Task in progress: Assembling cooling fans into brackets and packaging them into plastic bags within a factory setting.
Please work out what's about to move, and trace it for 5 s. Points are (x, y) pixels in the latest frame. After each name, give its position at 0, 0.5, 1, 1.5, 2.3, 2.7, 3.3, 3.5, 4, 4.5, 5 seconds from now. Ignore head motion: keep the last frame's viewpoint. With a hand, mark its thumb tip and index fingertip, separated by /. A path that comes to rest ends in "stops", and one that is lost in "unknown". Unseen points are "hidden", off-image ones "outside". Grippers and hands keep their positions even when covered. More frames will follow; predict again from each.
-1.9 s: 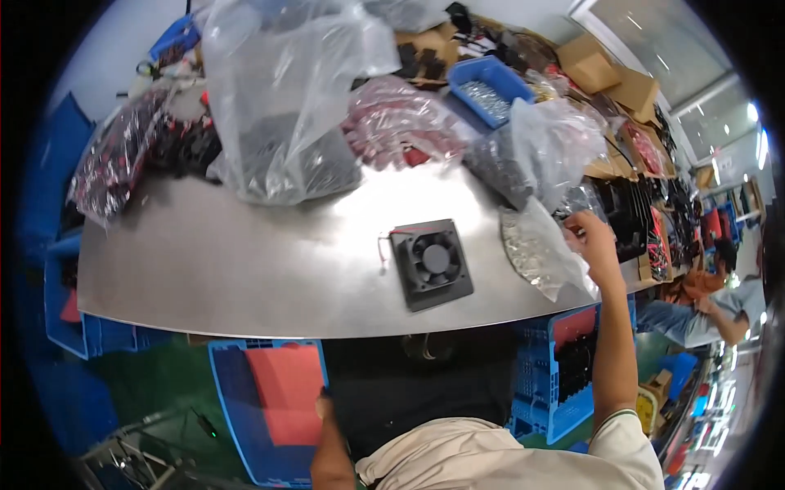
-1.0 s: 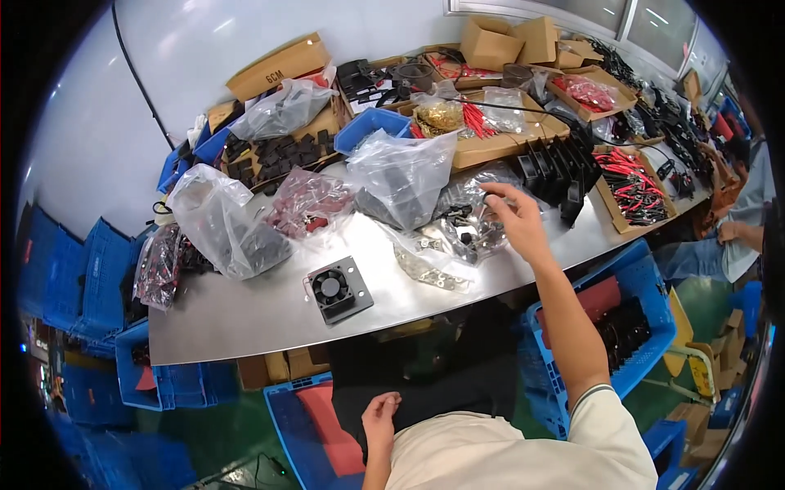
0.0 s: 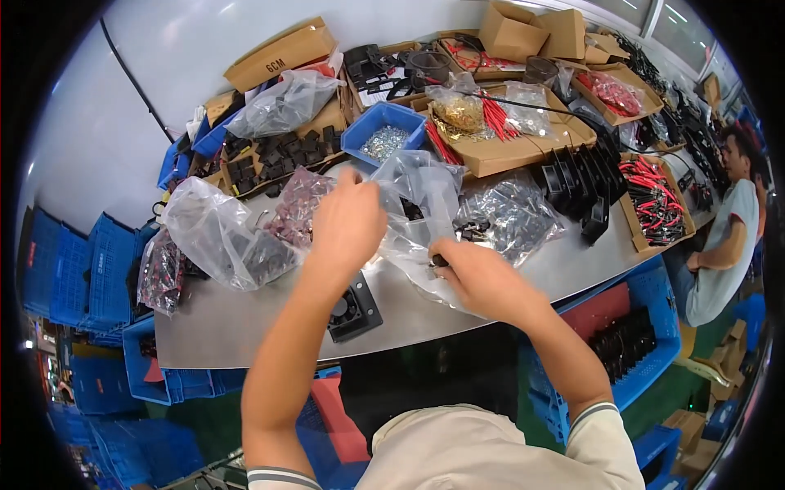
black terminal post with metal stud: (439, 260) (459, 228) (523, 233) (385, 317) (411, 321) (432, 317) (367, 386) (359, 395) (512, 297) (477, 246) (479, 251)
round black plastic spacer: hidden hidden (370, 218) (355, 320) (372, 325) (396, 354) (201, 317) (125, 286) (413, 298) (420, 307) (426, 313)
left hand: (373, 213)/(373, 195) (413, 195)/(415, 191) (366, 233)/(371, 206) (360, 333)/(352, 311) (372, 339)/(363, 314) (400, 364)/(396, 345) (198, 338)/(187, 311) (122, 310)/(120, 288) (413, 312)/(431, 277) (427, 318)/(428, 293) (427, 326)/(430, 286)
right hand: (443, 273)/(440, 254) (458, 239)/(457, 219) (519, 245)/(522, 212) (396, 327)/(388, 302) (419, 334)/(411, 311) (434, 327)/(429, 307) (370, 393)/(360, 385) (361, 404)/(352, 398) (499, 305)/(497, 285) (469, 253)/(471, 245) (463, 256)/(465, 236)

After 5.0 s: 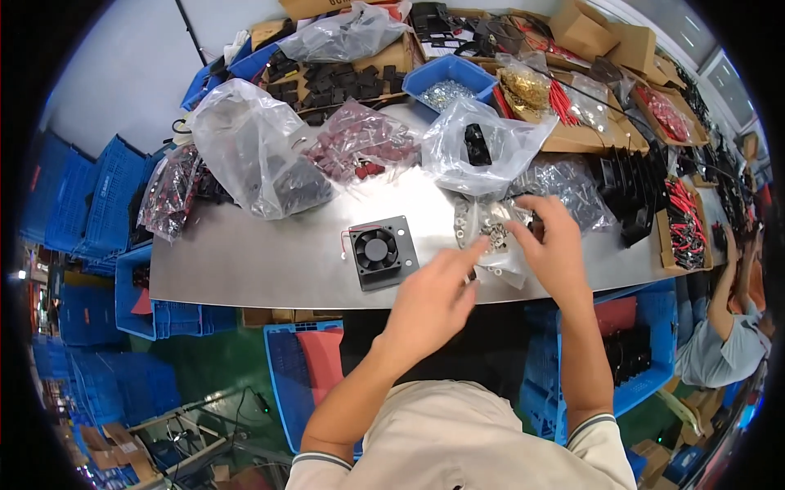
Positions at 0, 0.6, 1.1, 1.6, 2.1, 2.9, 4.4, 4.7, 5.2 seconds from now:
black fan on bracket: (384, 252) (381, 253) (364, 254) (370, 254) stops
black terminal post with metal stud: (534, 222) (408, 274) (410, 262) (407, 261) (413, 267) (413, 282) (411, 294) (416, 292) (426, 287)
round black plastic spacer: (470, 276) (348, 270) (327, 271) (333, 271) (352, 279) (394, 287) (395, 292) (404, 292) (398, 286)
left hand: (467, 289)/(480, 247) (354, 279)/(348, 260) (335, 280)/(329, 260) (340, 281)/(335, 260) (354, 293)/(346, 269) (395, 299)/(389, 275) (394, 300)/(390, 276) (406, 305)/(399, 281) (400, 298)/(395, 272)
right hand: (517, 223)/(522, 204) (415, 281)/(403, 268) (411, 273)/(397, 260) (409, 270)/(397, 258) (414, 277)/(407, 262) (413, 291)/(412, 273) (418, 302)/(407, 284) (422, 303)/(418, 277) (431, 301)/(422, 281)

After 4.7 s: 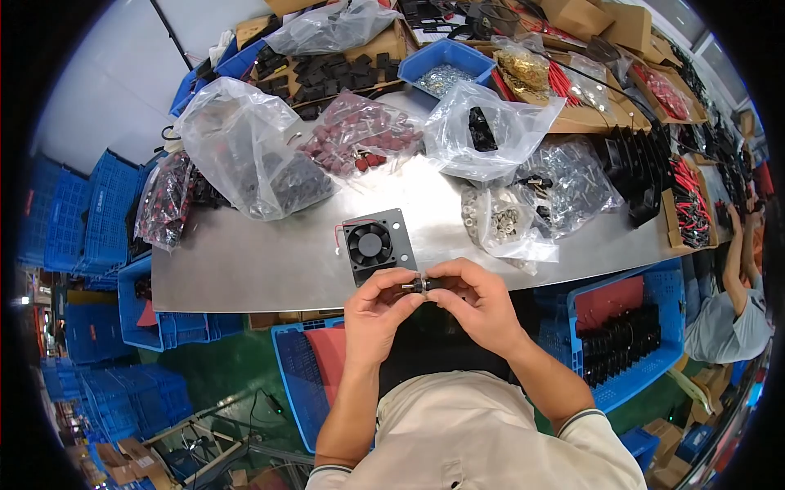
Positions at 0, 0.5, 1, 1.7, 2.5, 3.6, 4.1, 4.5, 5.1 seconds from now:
black terminal post with metal stud: (428, 284) (438, 279) (438, 283) (437, 285) (437, 290) (451, 280) (439, 286) (433, 294) (448, 286)
round black plastic spacer: (416, 285) (410, 279) (411, 285) (418, 287) (426, 291) (414, 281) (417, 287) (420, 293) (440, 287)
left hand: (419, 299)/(410, 274) (412, 291)/(406, 265) (415, 296)/(406, 273) (416, 298)/(414, 271) (420, 305)/(422, 280) (408, 290)/(409, 265) (414, 297)/(411, 270) (418, 307)/(415, 282) (408, 313)/(401, 282)
right hand: (435, 296)/(429, 269) (445, 293)/(434, 273) (445, 296)/(438, 274) (449, 293)/(443, 273) (443, 301)/(439, 285) (460, 294)/(453, 270) (450, 298)/(440, 278) (441, 304)/(433, 283) (453, 299)/(446, 280)

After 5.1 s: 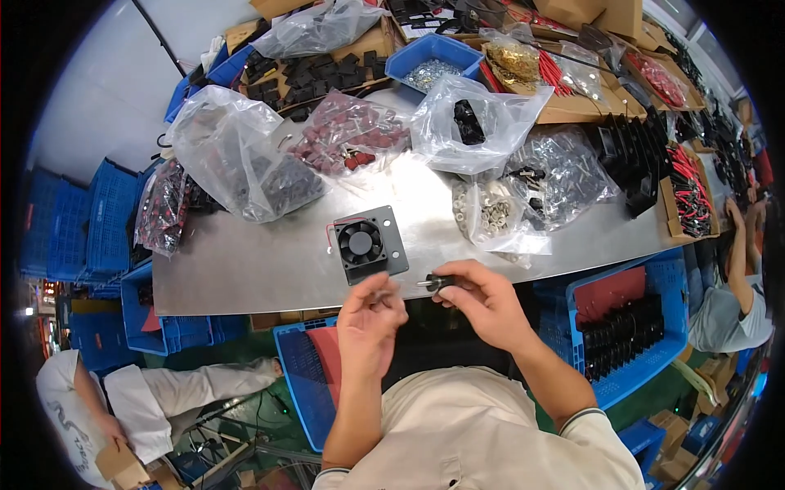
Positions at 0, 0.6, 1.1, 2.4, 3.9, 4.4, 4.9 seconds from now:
black fan on bracket: (370, 244) (370, 244) (370, 244) (375, 244) (379, 243) (392, 240) (397, 243)
black terminal post with metal stud: (439, 282) (381, 340) (368, 375) (400, 254) (410, 251) (418, 251) (425, 255)
round black plastic spacer: (430, 283) (375, 342) (362, 380) hidden hidden hidden hidden
left hand: (399, 311)/(391, 279) (157, 205)/(160, 186) (40, 250)/(43, 231) (376, 270)/(369, 220) (388, 273)/(373, 225) (395, 267)/(383, 225) (401, 266)/(392, 224)
right hand: (444, 295)/(437, 276) (376, 351)/(367, 335) (365, 382)/(358, 377) (416, 262)/(409, 244) (417, 265)/(415, 247) (400, 112)/(380, 89) (238, 128)/(239, 130)

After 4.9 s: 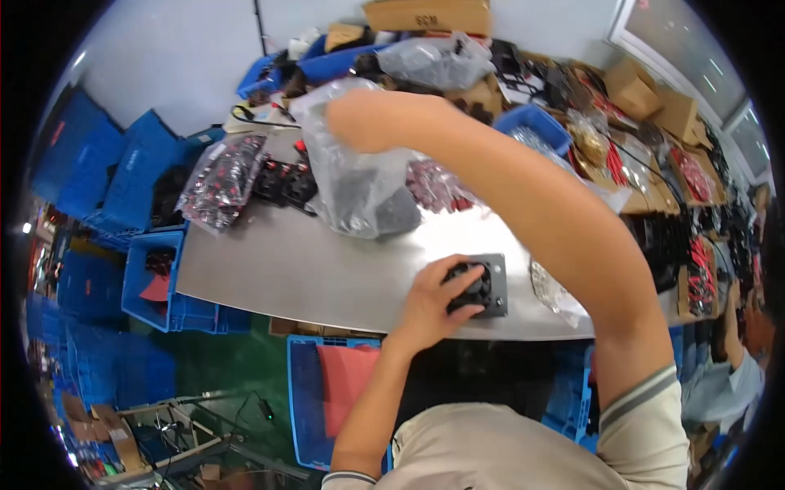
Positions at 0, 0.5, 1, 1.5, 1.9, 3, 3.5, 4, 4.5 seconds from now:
round black plastic spacer: hidden hidden hidden (365, 166) (376, 155) (509, 277) (507, 285) stops
large clear bag of black parts: (356, 162) (359, 188) (362, 185) (361, 185) (365, 182) stops
right hand: (357, 137)/(350, 138) (353, 210)/(351, 197) (358, 177)/(353, 171) (374, 180)/(362, 180) (379, 164)/(365, 153) (512, 289)/(509, 272) (513, 290)/(508, 285) (512, 286)/(503, 274) (511, 288)/(503, 276)

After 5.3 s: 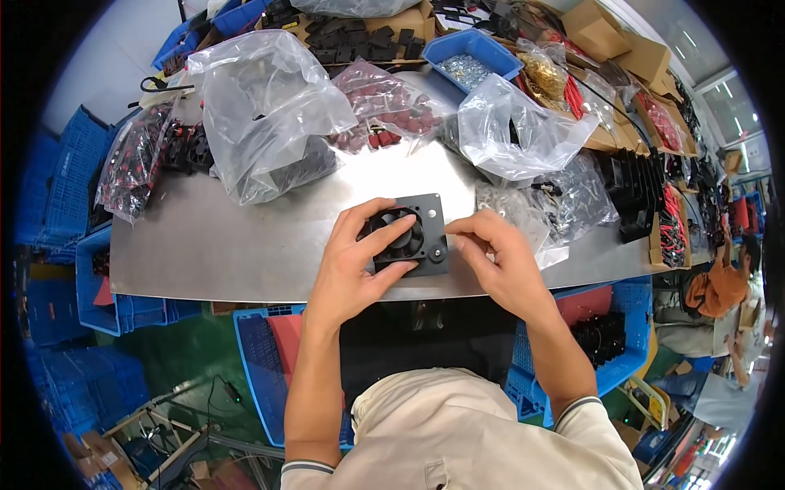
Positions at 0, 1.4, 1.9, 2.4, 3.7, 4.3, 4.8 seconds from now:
black fan on bracket: (407, 236) (415, 234) (387, 224) (388, 228) (397, 214) (395, 218) (395, 220)
black terminal post with metal stud: (437, 254) (433, 251) (414, 241) (410, 236) (421, 238) stops
round black plastic spacer: (435, 254) (433, 250) (385, 238) (388, 237) (404, 237) (395, 238) (396, 235)
left hand: (408, 266)/(412, 220) (417, 263)/(429, 236) (377, 254)/(382, 228) (379, 252)/(382, 224) (392, 251)/(400, 228) (384, 254)/(392, 230) (387, 252)/(391, 223)
right hand: (455, 249)/(452, 234) (441, 270)/(444, 240) (423, 255)/(419, 231) (415, 248)/(411, 226) (428, 246)/(423, 228) (427, 252)/(421, 228) (427, 248)/(416, 230)

